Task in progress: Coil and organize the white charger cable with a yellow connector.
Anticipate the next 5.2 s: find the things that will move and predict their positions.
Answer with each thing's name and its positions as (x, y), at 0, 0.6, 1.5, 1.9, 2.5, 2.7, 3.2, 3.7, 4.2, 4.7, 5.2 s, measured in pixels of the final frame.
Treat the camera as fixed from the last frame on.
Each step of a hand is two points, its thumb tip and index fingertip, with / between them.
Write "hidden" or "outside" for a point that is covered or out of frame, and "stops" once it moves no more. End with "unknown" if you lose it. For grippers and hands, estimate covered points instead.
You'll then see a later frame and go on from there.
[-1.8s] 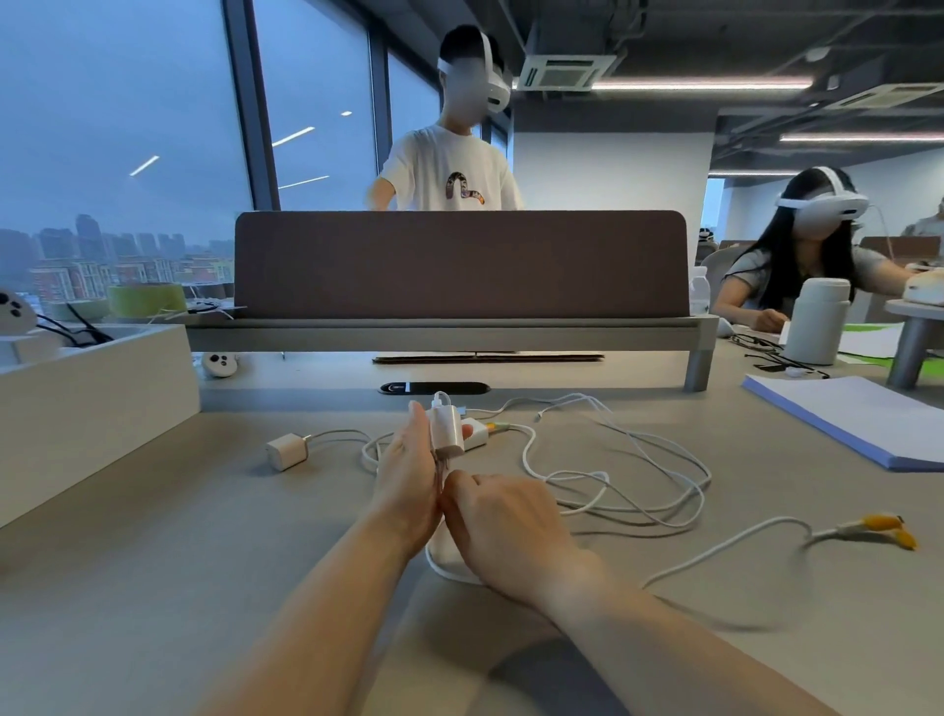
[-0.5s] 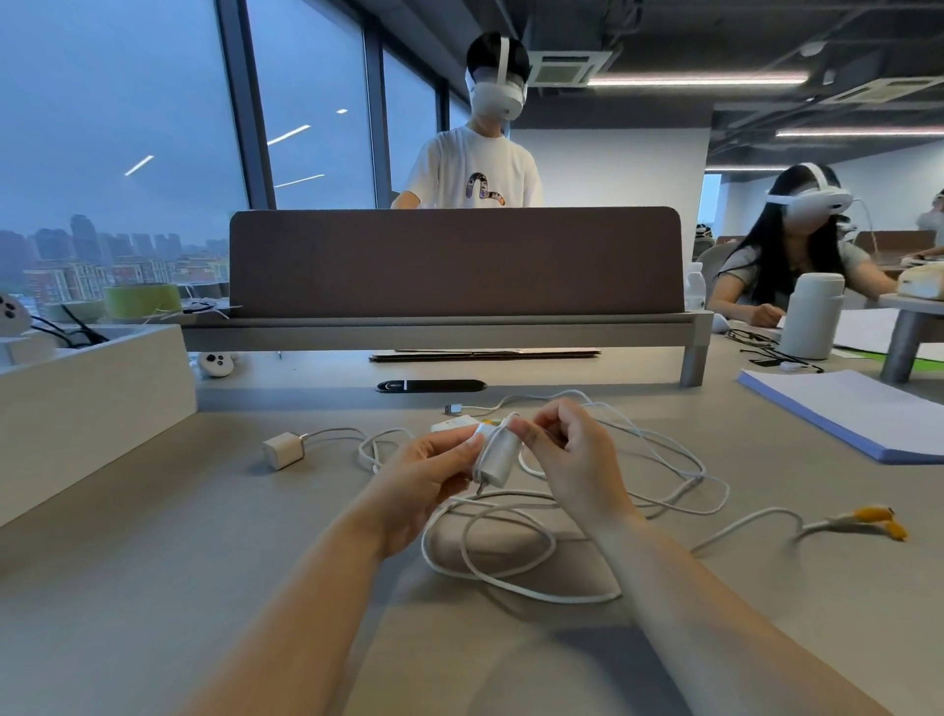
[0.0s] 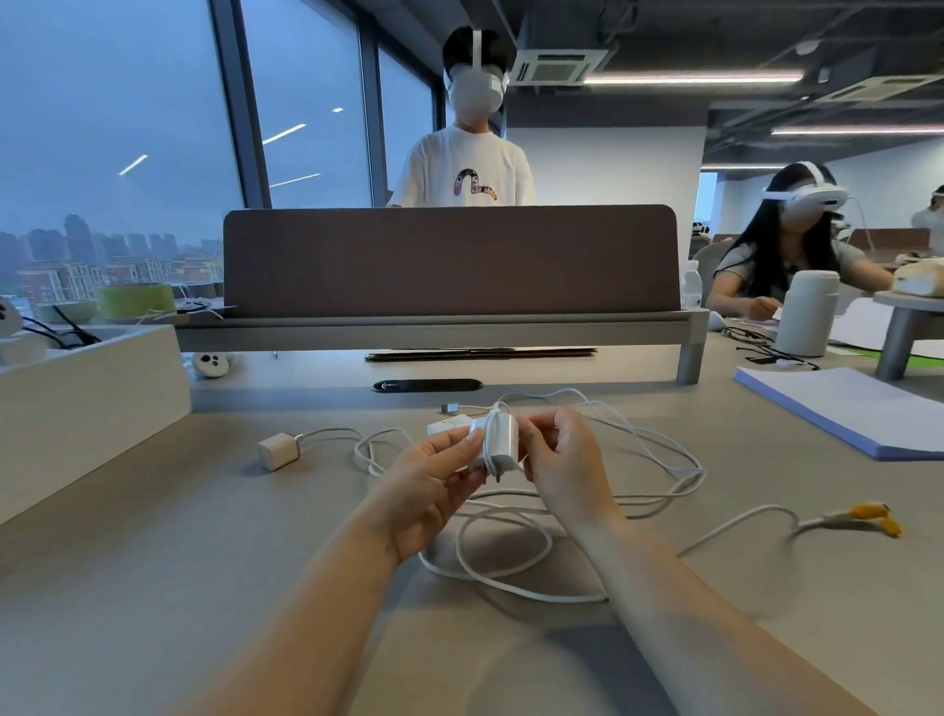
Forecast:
white charger with thin white cable: (500, 441) (461, 420) (448, 425) (459, 433) (487, 450) (496, 457) (499, 443) (463, 420) (457, 429) (471, 439) (494, 470)
left hand: (482, 434)/(501, 433) (455, 419)/(447, 412) (438, 419)/(432, 421) (465, 429)/(448, 422) (481, 447)/(482, 414) (485, 448)/(497, 416) (481, 438)/(498, 421) (449, 427)/(452, 408) (453, 431)/(437, 414) (473, 442)/(464, 419) (485, 460)/(497, 426)
right hand: (517, 417)/(521, 425) (479, 453)/(478, 454) (480, 479)/(484, 492) (474, 467)/(481, 475) (489, 437)/(513, 437) (506, 421)/(528, 426) (526, 409)/(530, 424) (489, 449)/(477, 449) (478, 460)/(475, 461) (483, 463)/(491, 459) (516, 428)/(524, 427)

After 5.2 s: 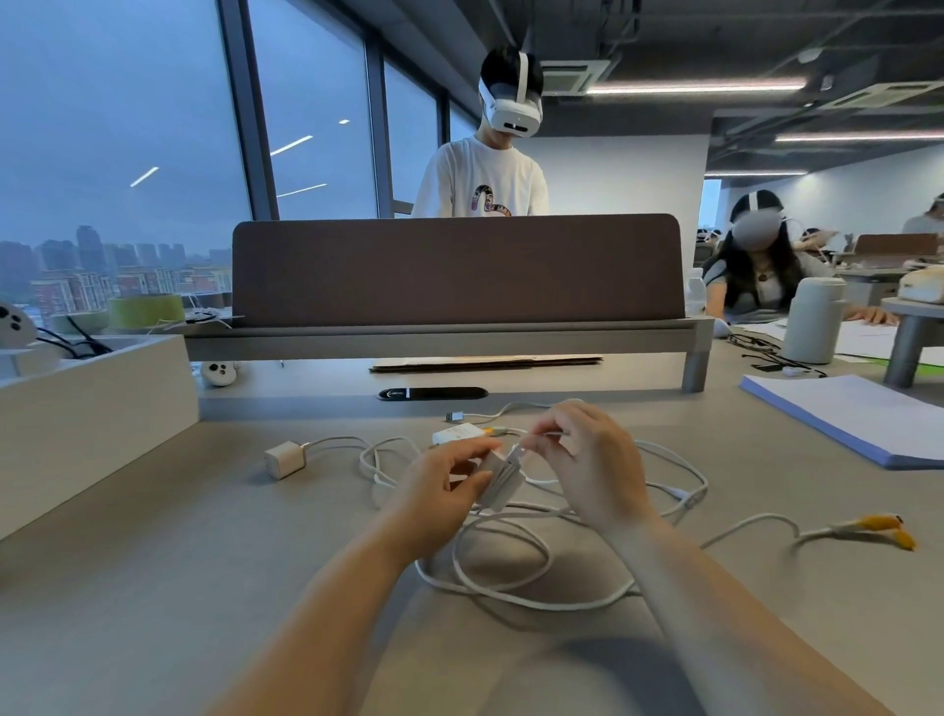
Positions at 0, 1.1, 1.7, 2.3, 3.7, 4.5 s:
white charger with thin white cable: (500, 480) (466, 438) (479, 450) (493, 473) (476, 441) (480, 438)
left hand: (491, 469)/(502, 435) (457, 444)/(448, 429) (471, 445)/(471, 416) (478, 461)/(498, 428) (463, 452)/(467, 421) (472, 451)/(472, 414)
right hand: (521, 438)/(530, 436) (485, 471)/(485, 471) (477, 470)/(490, 458) (515, 437)/(519, 439) (495, 478)/(484, 486) (495, 448)/(505, 435)

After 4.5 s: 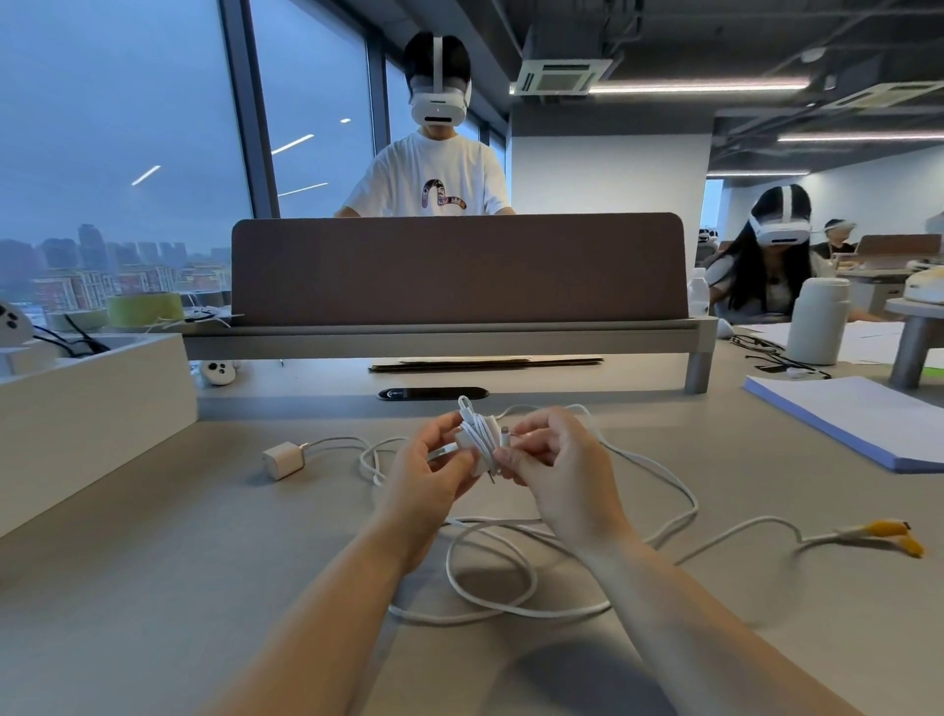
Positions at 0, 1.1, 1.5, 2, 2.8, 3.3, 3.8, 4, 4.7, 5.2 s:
left hand: (472, 453)/(473, 415) (493, 448)/(477, 407) (500, 457)/(484, 409) (495, 454)/(483, 413) (506, 471)/(493, 418) (499, 458)/(481, 408) (497, 453)/(481, 418) (490, 444)/(479, 422) (479, 447)/(482, 435) (489, 451)/(486, 436)
right hand: (496, 450)/(506, 437) (509, 437)/(509, 434) (504, 452)/(499, 453) (500, 446)/(506, 443) (509, 463)/(502, 463) (513, 443)/(514, 426) (509, 435)/(521, 426) (516, 429)/(512, 425) (505, 440)/(515, 423) (504, 446)/(519, 427)

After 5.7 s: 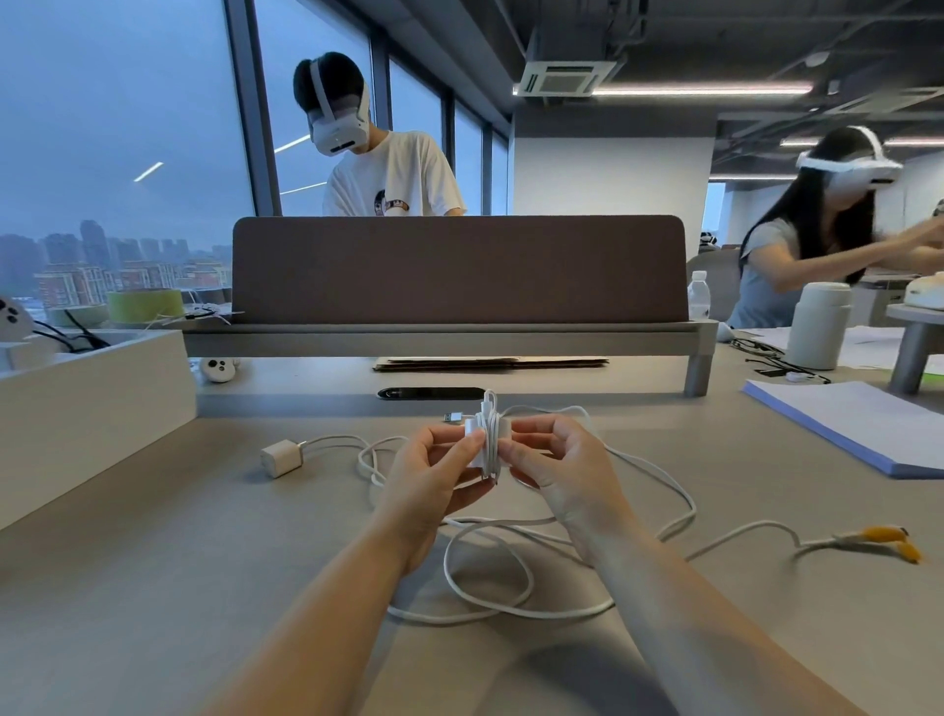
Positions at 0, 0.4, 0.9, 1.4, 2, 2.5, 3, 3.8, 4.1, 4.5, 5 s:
white charger with thin white cable: (487, 440) (486, 439) (486, 435) (372, 436) outside hidden outside outside outside outside hidden
left hand: (480, 435)/(479, 434) (484, 439)/(478, 433) (468, 431)/(480, 431) (357, 438)/(359, 433) outside outside outside outside outside outside (144, 501)/(163, 505)
right hand: (496, 440)/(509, 423) (495, 443)/(508, 423) (503, 431)/(503, 416) (397, 421)/(387, 398) outside outside outside outside outside outside (150, 483)/(151, 492)

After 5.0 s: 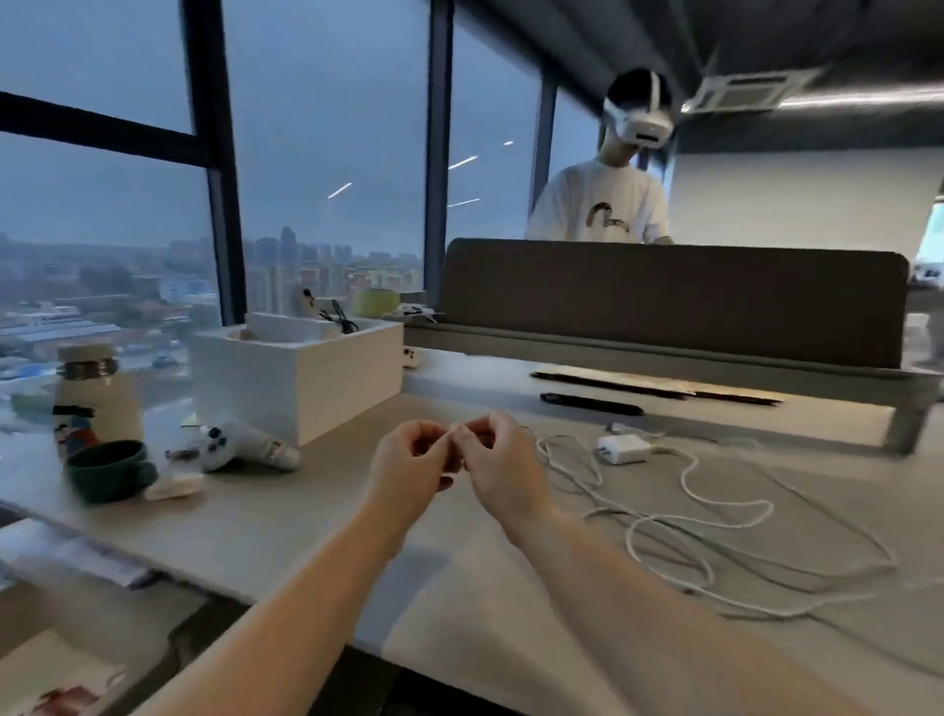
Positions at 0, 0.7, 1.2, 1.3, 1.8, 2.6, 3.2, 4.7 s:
white charger with yellow-connector cable: (622, 449) (622, 449) (624, 450) (619, 450) (652, 476) (659, 493) (637, 450) (655, 479)
left hand: (451, 435)/(458, 441) (721, 523)/(703, 511) (659, 443)/(648, 468) (644, 432)/(670, 480) (676, 467)/(686, 453) (697, 484)/(684, 468) (657, 420)/(667, 434) (688, 446)/(682, 460)
right hand: (459, 423)/(457, 430) (737, 505)/(754, 493) (725, 427)/(731, 473) (665, 452)/(661, 475) (709, 445)/(682, 500) (726, 421)/(716, 429) (702, 456)/(696, 464) (708, 451)/(712, 458)

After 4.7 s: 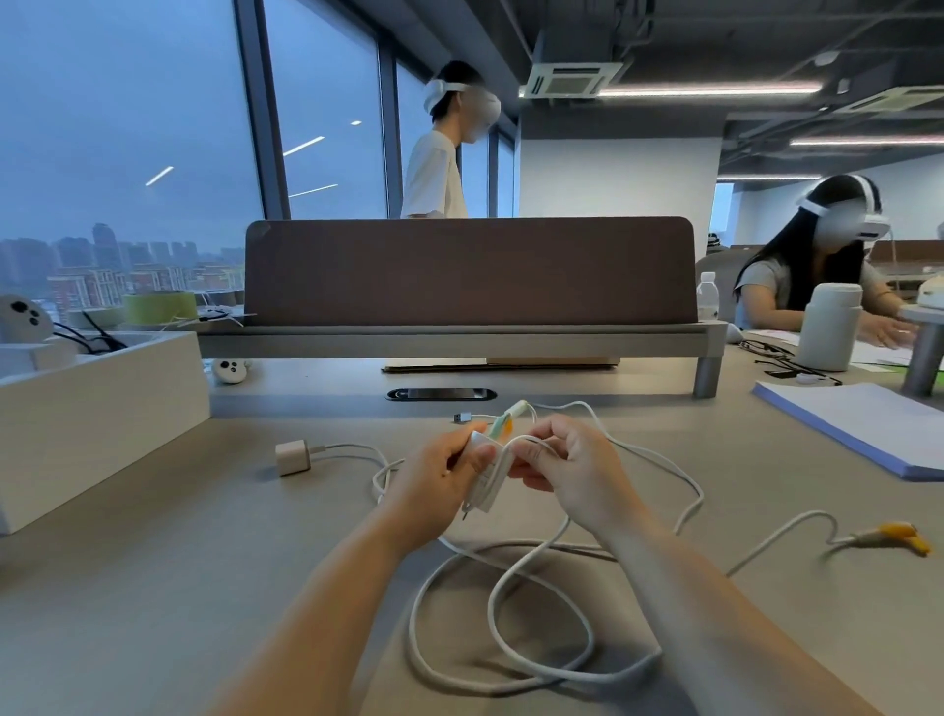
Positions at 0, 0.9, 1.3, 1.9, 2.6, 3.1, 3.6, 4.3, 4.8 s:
white charger with yellow-connector cable: (485, 471) (497, 467) (491, 457) (479, 453) (438, 437) (463, 450) (489, 472) (499, 465) (486, 445)
left hand: (491, 440)/(494, 454) (490, 435)/(511, 462) (480, 429)/(513, 444) (467, 413)/(496, 429) (419, 410)/(435, 414) (463, 417)/(462, 412) (485, 438)/(498, 417) (483, 437)/(518, 440) (468, 428)/(485, 424)
right hand: (514, 442)/(516, 449) (525, 423)/(532, 428) (508, 438)/(520, 444) (495, 449)/(491, 457) (463, 496)/(464, 503) (485, 486)/(472, 503) (488, 443)/(512, 449) (519, 415)/(529, 419) (515, 450)/(491, 418)

